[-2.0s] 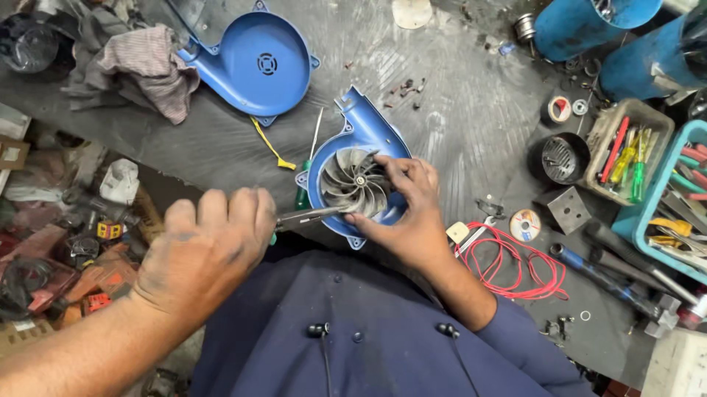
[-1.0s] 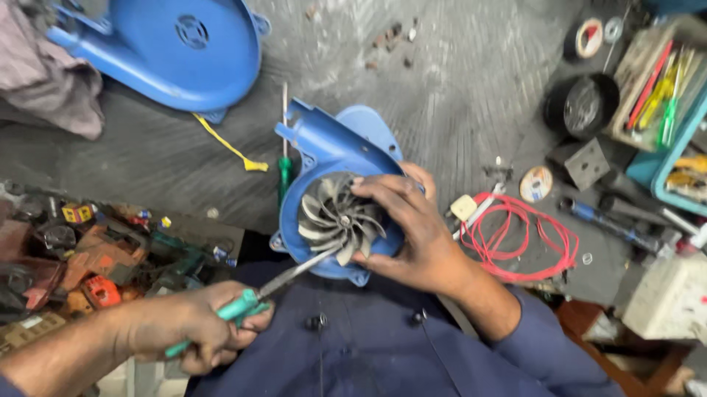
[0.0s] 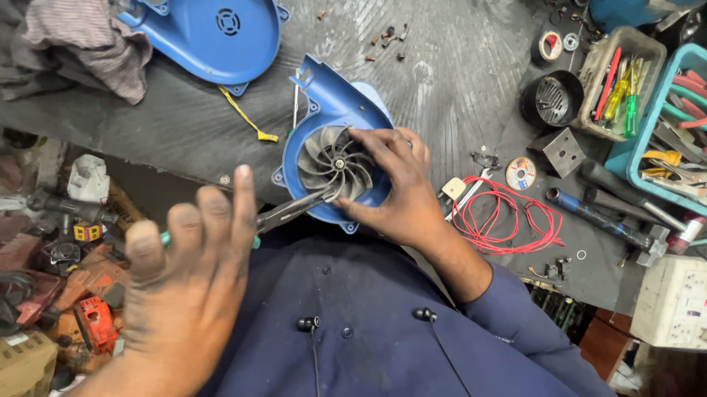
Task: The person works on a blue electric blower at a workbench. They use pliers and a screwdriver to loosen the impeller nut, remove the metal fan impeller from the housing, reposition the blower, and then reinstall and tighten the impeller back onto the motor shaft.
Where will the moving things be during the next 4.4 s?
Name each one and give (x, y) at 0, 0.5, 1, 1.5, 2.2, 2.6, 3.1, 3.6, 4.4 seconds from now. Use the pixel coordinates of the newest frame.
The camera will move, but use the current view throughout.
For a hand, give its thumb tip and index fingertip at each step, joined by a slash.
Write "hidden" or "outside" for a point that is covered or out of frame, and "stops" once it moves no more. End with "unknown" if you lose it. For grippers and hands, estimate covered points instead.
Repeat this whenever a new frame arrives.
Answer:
blue blower body with metal impeller: (337, 149) (344, 124) (334, 117) (331, 94) (332, 98) (331, 141) (333, 162) (331, 165) (336, 152)
teal-handled long-nose pliers: (263, 223) (272, 196) (278, 165) (241, 95) (237, 107) (240, 189) (244, 217) (233, 233) (195, 149)
left hand: (214, 248)/(231, 174) (213, 205)/(245, 138) (219, 159)/(295, 95) (217, 76)/(245, 41) (182, 105)/(166, 105) (233, 215)/(197, 206) (227, 258)/(191, 234) (200, 267)/(184, 259) (178, 171)/(189, 128)
right hand: (341, 204)/(352, 131) (347, 178)/(363, 112) (337, 152)/(358, 94) (322, 98)/(346, 52) (325, 127)/(356, 78) (329, 194)/(351, 137) (334, 210)/(350, 147) (333, 214)/(345, 149) (343, 212)/(366, 156)

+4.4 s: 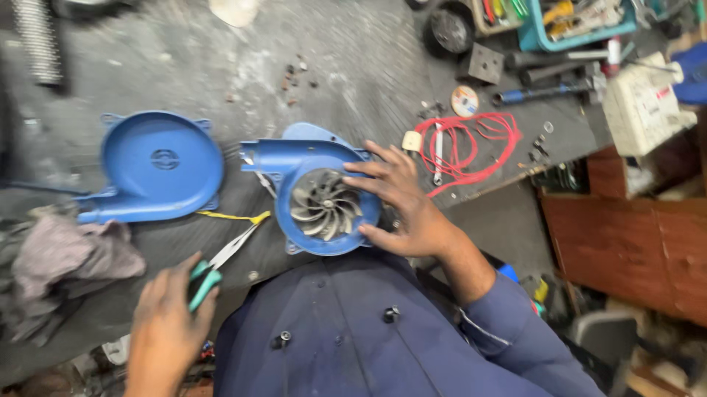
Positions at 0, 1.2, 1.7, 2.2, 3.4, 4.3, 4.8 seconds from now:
blue blower body with metal impeller: (320, 191) (313, 186) stops
teal-handled long-nose pliers: (214, 266) (218, 248) stops
yellow-handled long-nose pliers: (560, 17) (560, 17) (560, 17) (562, 17) (294, 301) (300, 295) (312, 307)
right hand: (361, 232)/(349, 182) (471, 158)/(473, 135) (567, 7)/outside outside (386, 266)/(382, 256) (360, 257)/(317, 203) (358, 254)/(316, 205)

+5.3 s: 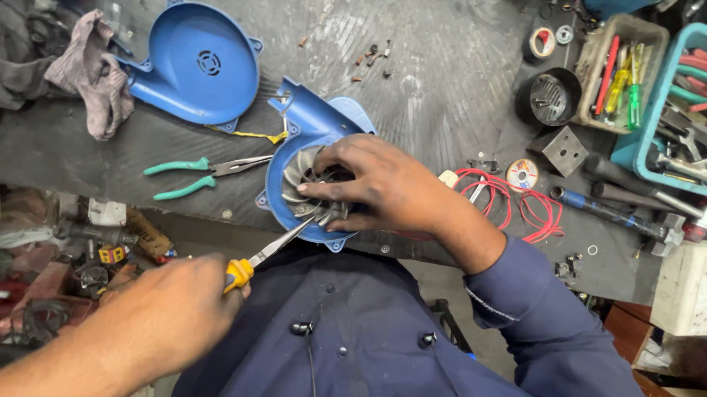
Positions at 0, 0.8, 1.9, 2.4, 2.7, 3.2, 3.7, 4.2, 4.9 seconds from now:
blue blower body with metal impeller: (318, 163) (319, 165) (322, 151) (318, 168) (324, 174) (324, 174) (310, 177) (303, 177) (310, 181)
yellow-handled long-nose pliers: (245, 268) (249, 279) (240, 215) (260, 263) (269, 288) (285, 308) (241, 297) (214, 235) (140, 182)
left hand: (243, 291)/(209, 290) (264, 295)/(248, 307) (194, 228)/(185, 217) (272, 292)/(229, 274) (278, 316)/(279, 310) (265, 329)/(310, 316) (254, 318)/(259, 293) (173, 270)/(214, 224) (144, 206)/(132, 164)
right hand: (332, 229)/(299, 188) (333, 223)/(310, 179) (329, 206)/(314, 164) (334, 222)/(312, 188) (340, 225)/(318, 193) (339, 230)/(319, 200) (333, 227)/(306, 198) (329, 228)/(297, 195) (326, 243)/(310, 188)

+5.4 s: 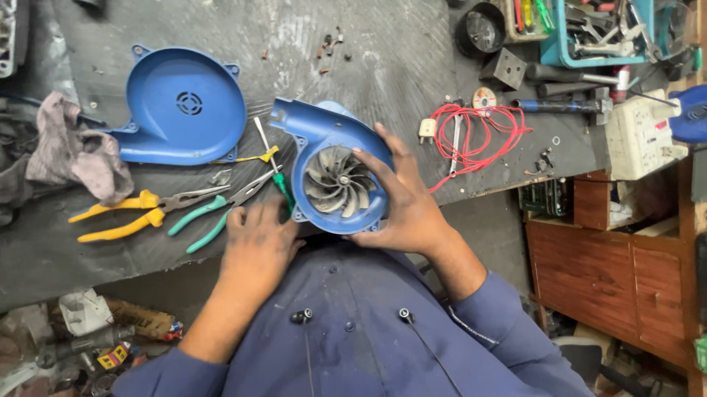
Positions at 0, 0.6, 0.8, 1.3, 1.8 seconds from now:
blue blower body with metal impeller: (335, 169) (341, 152) stops
green-handled screwdriver: (277, 174) (243, 188) (359, 214) (368, 248) (323, 261)
left hand: (296, 242)/(292, 215) (246, 215)/(228, 188) (355, 228)/(339, 202) (379, 244)/(368, 223) (328, 274)/(327, 243)
right hand: (353, 239)/(356, 153) (395, 204)/(393, 147) (418, 183)/(385, 169) (589, 119)/(577, 123) (399, 240)/(373, 224)

